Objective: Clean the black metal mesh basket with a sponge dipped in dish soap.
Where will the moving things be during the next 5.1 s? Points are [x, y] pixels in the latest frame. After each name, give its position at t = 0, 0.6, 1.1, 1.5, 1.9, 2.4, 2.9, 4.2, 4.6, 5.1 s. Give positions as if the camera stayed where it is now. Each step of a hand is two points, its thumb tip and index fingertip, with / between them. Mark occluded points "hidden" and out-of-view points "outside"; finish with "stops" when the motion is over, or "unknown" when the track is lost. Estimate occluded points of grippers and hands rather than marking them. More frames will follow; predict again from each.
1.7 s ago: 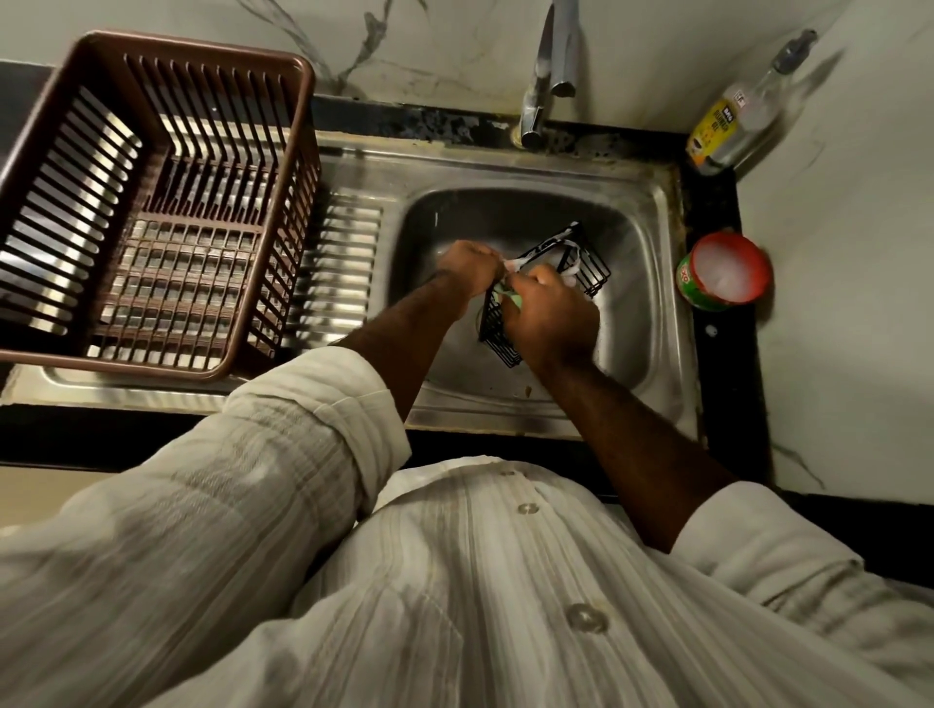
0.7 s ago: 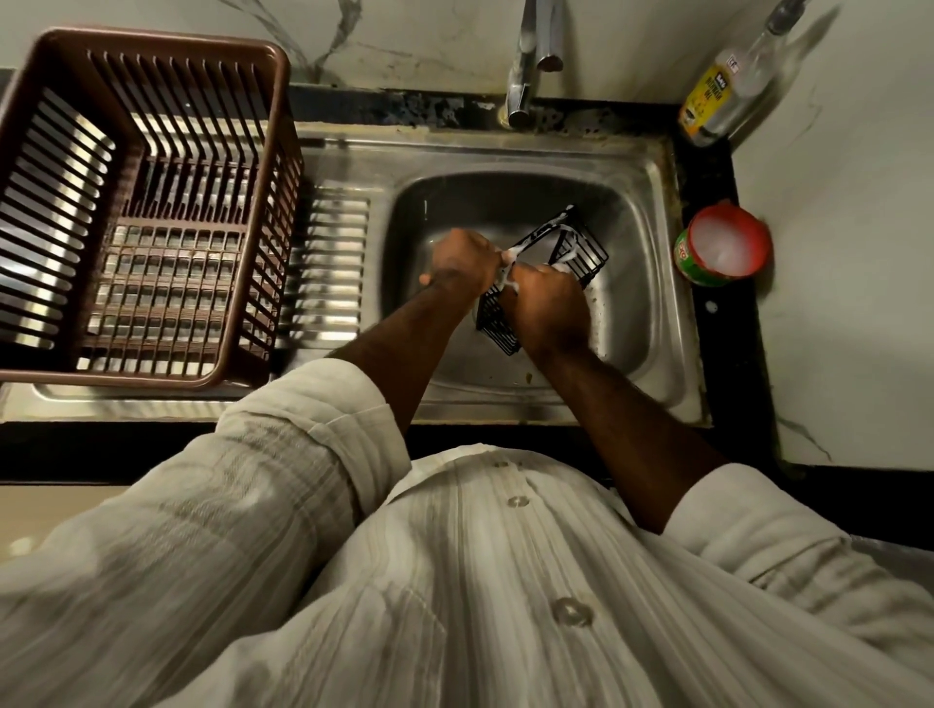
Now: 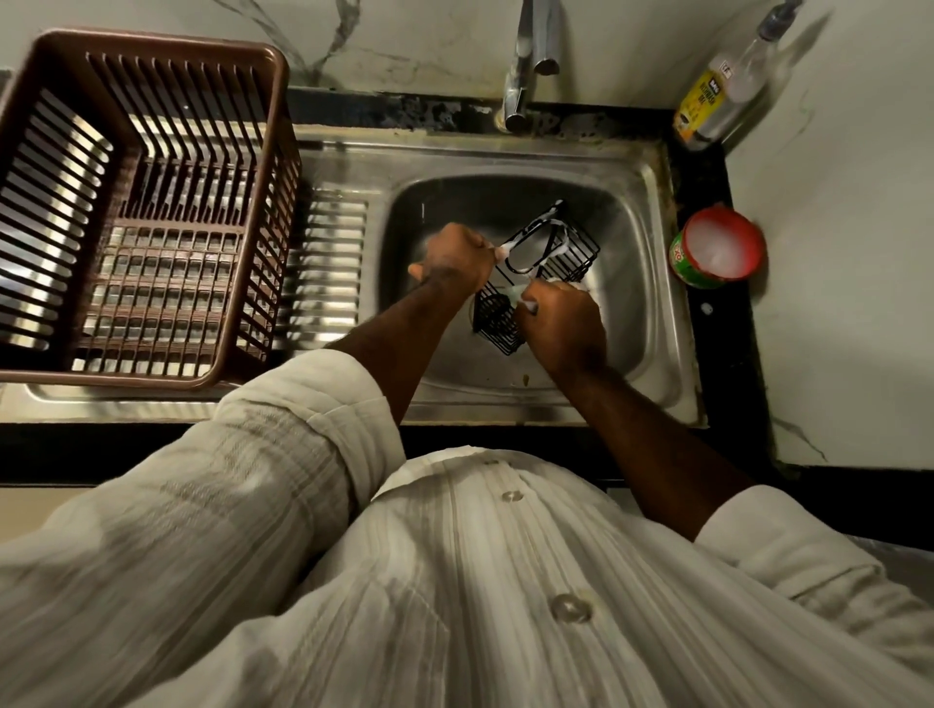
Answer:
green soapy sponge: [527, 304] [514, 288] [529, 279] [536, 283] [541, 290] [545, 291] [542, 265] [561, 272] [580, 240] [587, 254]
right hand: [528, 298]/[525, 298] [519, 289]/[521, 297] [528, 279]/[537, 289] [534, 284]/[536, 292] [544, 290]/[549, 291] [541, 289]/[549, 296] [541, 269]/[547, 269] [560, 281]/[569, 272] [587, 247]/[590, 243] [588, 259]/[594, 257]

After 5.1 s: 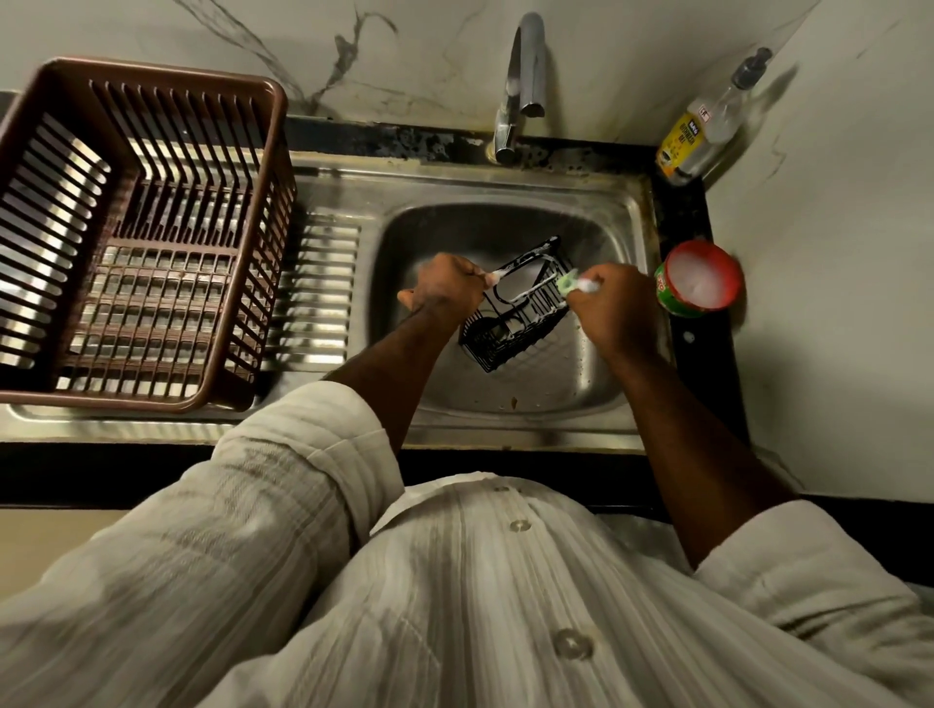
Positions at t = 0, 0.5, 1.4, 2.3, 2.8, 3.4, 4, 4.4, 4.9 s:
black metal mesh basket: [517, 305] [513, 307] [511, 302] [513, 299] [512, 300] [515, 302] [520, 304] [497, 333] [511, 337]
green soapy sponge: [572, 283] [550, 258] [533, 240] [530, 286] [548, 242] [556, 242] [567, 268] [540, 300] [534, 273]
left hand: [494, 269]/[482, 282] [496, 269]/[487, 281] [487, 275]/[490, 276] [482, 269]/[485, 272] [483, 268]/[486, 270] [490, 278]/[494, 279] [494, 274]/[495, 278] [507, 265]/[512, 277] [516, 277]/[528, 289]
right hand: [572, 288]/[578, 286] [564, 266]/[562, 279] [549, 257]/[541, 239] [547, 299]/[539, 284] [564, 247]/[557, 241] [571, 248]/[567, 243] [572, 279]/[579, 280] [536, 305]/[540, 326] [544, 276]/[545, 261]

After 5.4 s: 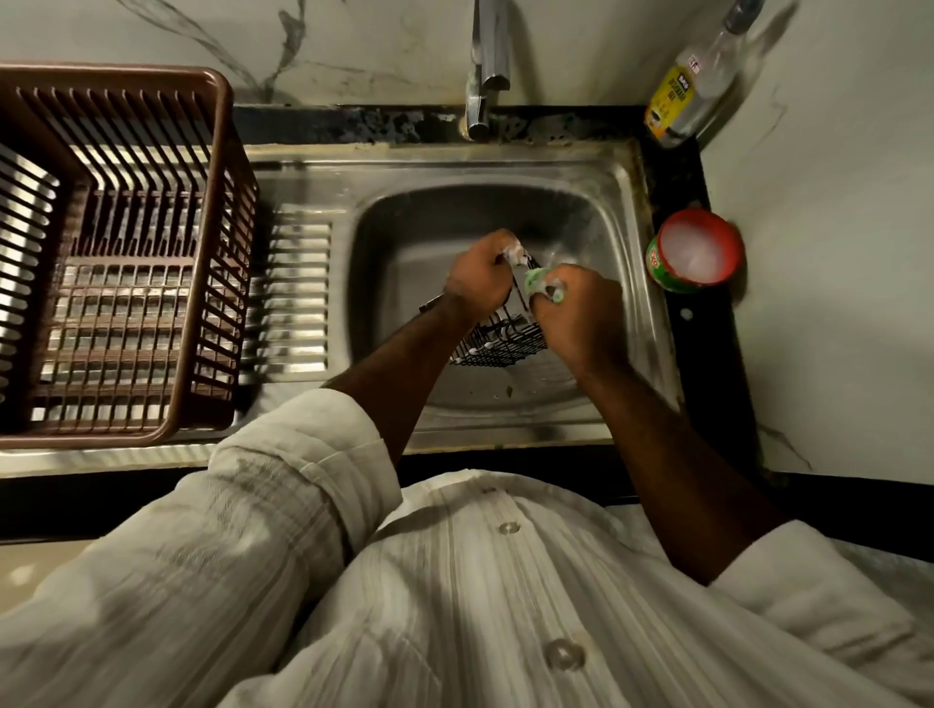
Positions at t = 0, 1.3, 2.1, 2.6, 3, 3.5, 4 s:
black metal mesh basket: [504, 326] [496, 317] [473, 315] [471, 315] [474, 316] [483, 314] [490, 306]
green soapy sponge: [541, 285] [539, 268] [488, 301] [485, 299] [488, 296] [479, 249] [529, 270]
left hand: [497, 262]/[520, 265] [472, 257]/[479, 273] [451, 259]/[457, 263] [457, 257]/[459, 264] [467, 262]/[466, 271] [445, 262]/[454, 262] [446, 256]/[450, 258]
right hand: [539, 290]/[542, 279] [547, 272]/[543, 269] [487, 303]/[499, 323] [480, 302]/[490, 323] [485, 297]/[490, 323] [489, 250]/[477, 246] [530, 269]/[526, 269]

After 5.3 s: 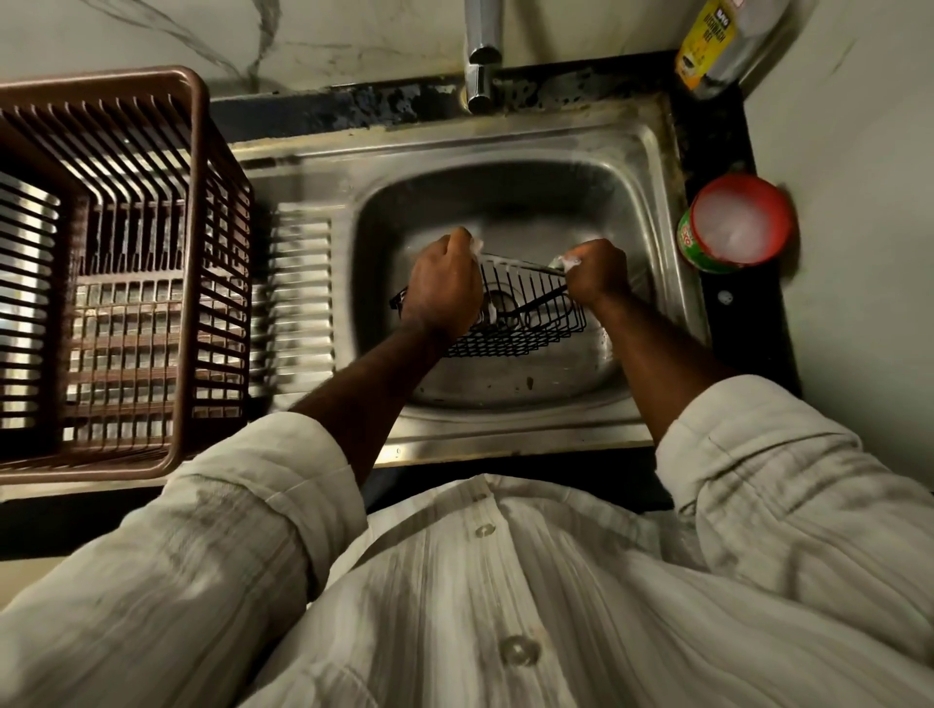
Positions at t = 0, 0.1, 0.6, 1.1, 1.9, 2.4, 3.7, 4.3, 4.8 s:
black metal mesh basket: [504, 308] [504, 308] [498, 317] [499, 314] [498, 306] [483, 311] stops
green soapy sponge: [563, 264] [556, 262] [499, 246] [515, 250] [573, 264] [499, 270] [499, 266] [507, 310] [509, 260]
left hand: [470, 248]/[468, 259] [482, 250]/[474, 256] [512, 299]/[475, 215] [491, 348]/[482, 217] [485, 341]/[473, 212] [475, 345]/[457, 224] [482, 336]/[465, 223] [482, 324]/[451, 218] [483, 332]/[463, 222]
right hand: [564, 266]/[566, 271] [563, 266]/[559, 268] [494, 246]/[489, 243] [515, 247]/[511, 247] [575, 266]/[584, 265] [506, 271]/[505, 259] [502, 279]/[500, 289] [497, 307]/[499, 313] [513, 262]/[513, 253]

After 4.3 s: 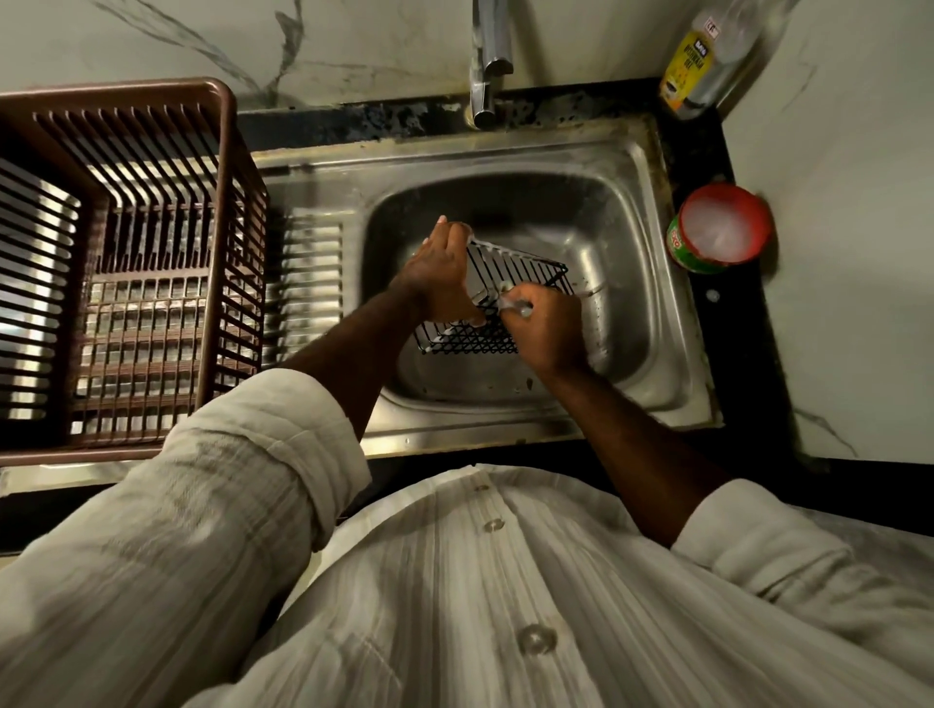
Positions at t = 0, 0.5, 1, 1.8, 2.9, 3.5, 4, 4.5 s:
black metal mesh basket: [489, 299] [494, 302] [490, 300] [493, 302] [493, 301] [503, 304] [510, 299] [511, 300]
green soapy sponge: [512, 304] [513, 258] [523, 293] [540, 263] [520, 271] [532, 266] [572, 264] [543, 264]
left hand: [488, 319]/[459, 220] [489, 325]/[470, 224] [488, 322]/[467, 223] [489, 327]/[473, 226] [484, 327]/[474, 232] [493, 330]/[488, 229] stops
right hand: [503, 301]/[504, 307] [517, 260]/[516, 253] [518, 290]/[519, 294] [535, 265]/[540, 257] [516, 270]/[519, 287] [524, 262]/[530, 282] [572, 264]/[569, 252] [546, 266]/[540, 269]

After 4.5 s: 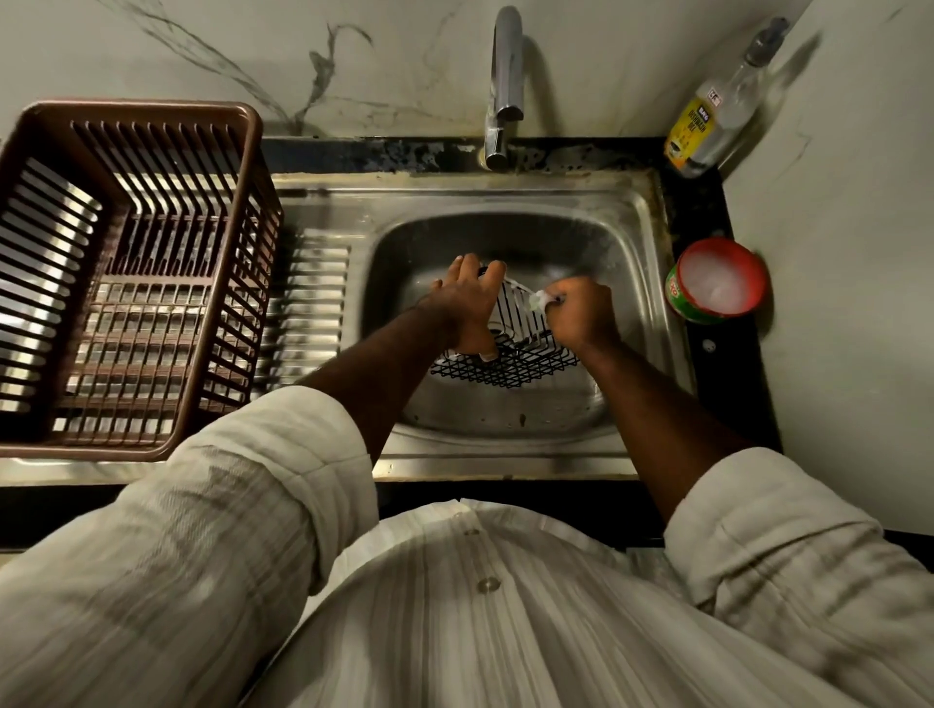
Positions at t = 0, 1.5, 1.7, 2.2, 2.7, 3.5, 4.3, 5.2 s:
green soapy sponge: [543, 301] [542, 345] [547, 309] [542, 347] [540, 312] [543, 322] [547, 298] [528, 311]
right hand: [545, 303]/[539, 305] [547, 348]/[539, 338] [550, 316]/[539, 312] [540, 348]/[537, 349] [542, 314]/[529, 314] [547, 330]/[536, 322] [552, 305]/[548, 307] [537, 325]/[524, 316]

